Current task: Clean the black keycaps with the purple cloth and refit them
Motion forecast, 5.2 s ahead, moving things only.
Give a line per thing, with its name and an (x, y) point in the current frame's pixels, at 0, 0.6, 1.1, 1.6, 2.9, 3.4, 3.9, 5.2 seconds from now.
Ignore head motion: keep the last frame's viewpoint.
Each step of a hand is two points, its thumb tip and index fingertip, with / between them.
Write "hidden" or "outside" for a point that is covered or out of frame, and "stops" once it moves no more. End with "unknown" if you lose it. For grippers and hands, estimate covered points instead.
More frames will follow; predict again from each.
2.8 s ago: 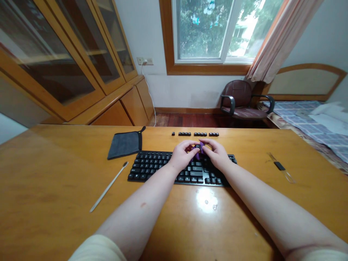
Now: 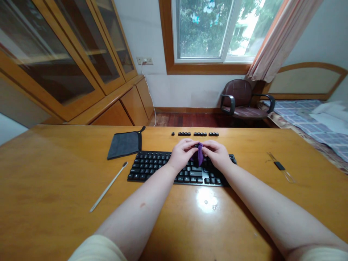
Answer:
purple cloth: (200, 154) (201, 155) (201, 154) (200, 156) (200, 158) (211, 156) hidden hidden
black keycap: (197, 146) (198, 147) (198, 146) (197, 149) (197, 148) (208, 141) (200, 149) (198, 151)
left hand: (198, 149)/(200, 143) (198, 149)/(198, 142) (197, 148)/(197, 145) (195, 153)/(195, 154) (196, 150)/(196, 139) (195, 149)/(195, 138) (193, 147)/(195, 141) (192, 147)/(195, 142)
right hand: (202, 148)/(200, 146) (202, 148)/(201, 148) (203, 146)/(200, 146) (198, 151)/(198, 148) (201, 151)/(196, 144) (207, 147)/(208, 141) (202, 152)/(198, 150) (201, 153)/(197, 152)

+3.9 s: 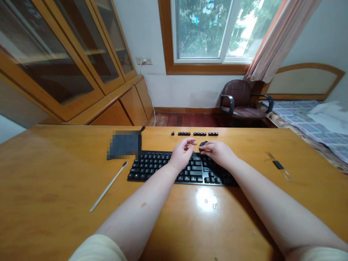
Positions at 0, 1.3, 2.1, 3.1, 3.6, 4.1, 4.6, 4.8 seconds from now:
purple cloth: hidden hidden hidden (222, 148) (222, 147) (232, 148) (214, 173) (211, 178)
black keyboard: (183, 168) (183, 168) (183, 168) (183, 168) (183, 168) (185, 168) (196, 166) (210, 165)
black keycap: (217, 134) (217, 134) (217, 134) (217, 134) (218, 136) (233, 132) (219, 152) (216, 158)
left hand: (193, 147)/(195, 141) (192, 147)/(195, 141) (193, 147)/(195, 142) (193, 147)/(196, 142) (193, 147)/(196, 143) (186, 181)/(189, 150) (182, 184)/(186, 150) (196, 175)/(196, 146)
right hand: (201, 152)/(198, 149) (200, 152)/(197, 152) (203, 157)/(198, 157) (220, 138)/(217, 130) (220, 138)/(217, 136) (231, 132)/(231, 130) (217, 147)/(212, 145) (208, 155)/(208, 151)

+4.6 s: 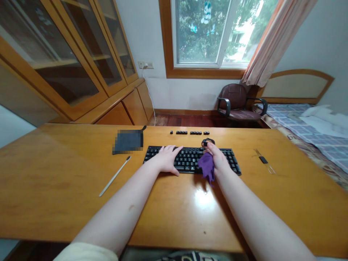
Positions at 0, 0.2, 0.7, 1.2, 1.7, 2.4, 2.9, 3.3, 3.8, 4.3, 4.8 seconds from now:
purple cloth: (207, 166) (204, 170) (205, 171) (204, 172) (200, 154) (193, 155) (194, 159) stops
black keyboard: (191, 160) (202, 158) (203, 157) (203, 161) stops
black keycap: (206, 144) (202, 147) (197, 150) (196, 151) (187, 145) (191, 147) (192, 148) (192, 148) (193, 148) (192, 150) (192, 150)
left hand: (179, 176)/(183, 147) (191, 168)/(192, 143) (192, 160)/(190, 151) (195, 158)/(200, 150) (188, 147)/(187, 144) (193, 152)/(192, 148) (194, 153)/(192, 149) (195, 154)/(194, 149) (194, 153)/(195, 147) (193, 153)/(193, 150) (192, 154)/(195, 150)
right hand: (209, 144)/(206, 142) (201, 150)/(202, 147) (197, 154)/(197, 150) (195, 154)/(198, 153) (202, 157)/(201, 154) (197, 154)/(195, 147) (197, 153)/(196, 150) stops

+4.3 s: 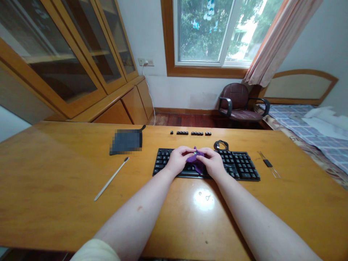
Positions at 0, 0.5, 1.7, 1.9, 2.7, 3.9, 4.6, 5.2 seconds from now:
purple cloth: (196, 160) (196, 162) (197, 165) (202, 164) (215, 163) hidden hidden hidden
black keycap: (195, 153) (195, 154) (194, 154) (197, 153) (222, 141) (212, 152) hidden hidden
right hand: (197, 156)/(197, 152) (198, 155)/(197, 152) (199, 154)/(199, 153) (208, 151)/(210, 152) (222, 144)/(223, 139) (212, 152)/(210, 154) (211, 134)/(210, 131) (213, 134)/(214, 130)

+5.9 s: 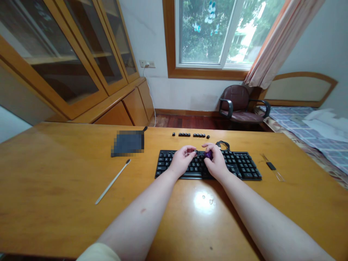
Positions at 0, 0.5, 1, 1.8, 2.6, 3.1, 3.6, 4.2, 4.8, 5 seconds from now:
purple cloth: (208, 155) (202, 155) (200, 158) (198, 159) (200, 158) (197, 157) (199, 160) stops
right hand: (207, 158)/(204, 151) (203, 151)/(203, 147) (205, 152)/(203, 150) (198, 157)/(198, 153) (199, 154)/(198, 151) (199, 155)/(197, 150) (200, 154)/(199, 153) (199, 156)/(197, 154) stops

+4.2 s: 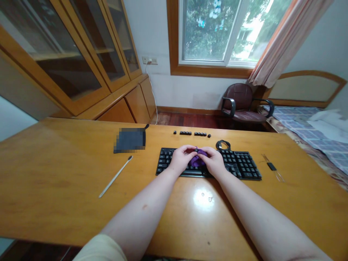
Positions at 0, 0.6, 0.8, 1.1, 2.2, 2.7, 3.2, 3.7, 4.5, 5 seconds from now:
black keycap: (196, 151) (196, 153) (196, 154) (197, 153) (194, 154) (215, 145) (210, 150) (210, 151) (209, 152) hidden
left hand: (196, 153)/(195, 149) (196, 157)/(197, 149) (196, 158)/(199, 150) (196, 157)/(197, 150) (196, 155)/(193, 139) (195, 153)/(193, 141) (195, 153)/(194, 142) stops
right hand: (199, 154)/(198, 152) (197, 156)/(197, 150) (197, 155)/(198, 151) (199, 154)/(199, 151) (198, 159)/(192, 154) (216, 146)/(214, 143) (212, 151)/(210, 150) (211, 151)/(210, 151) (210, 151)/(210, 154) (210, 135)/(212, 133)

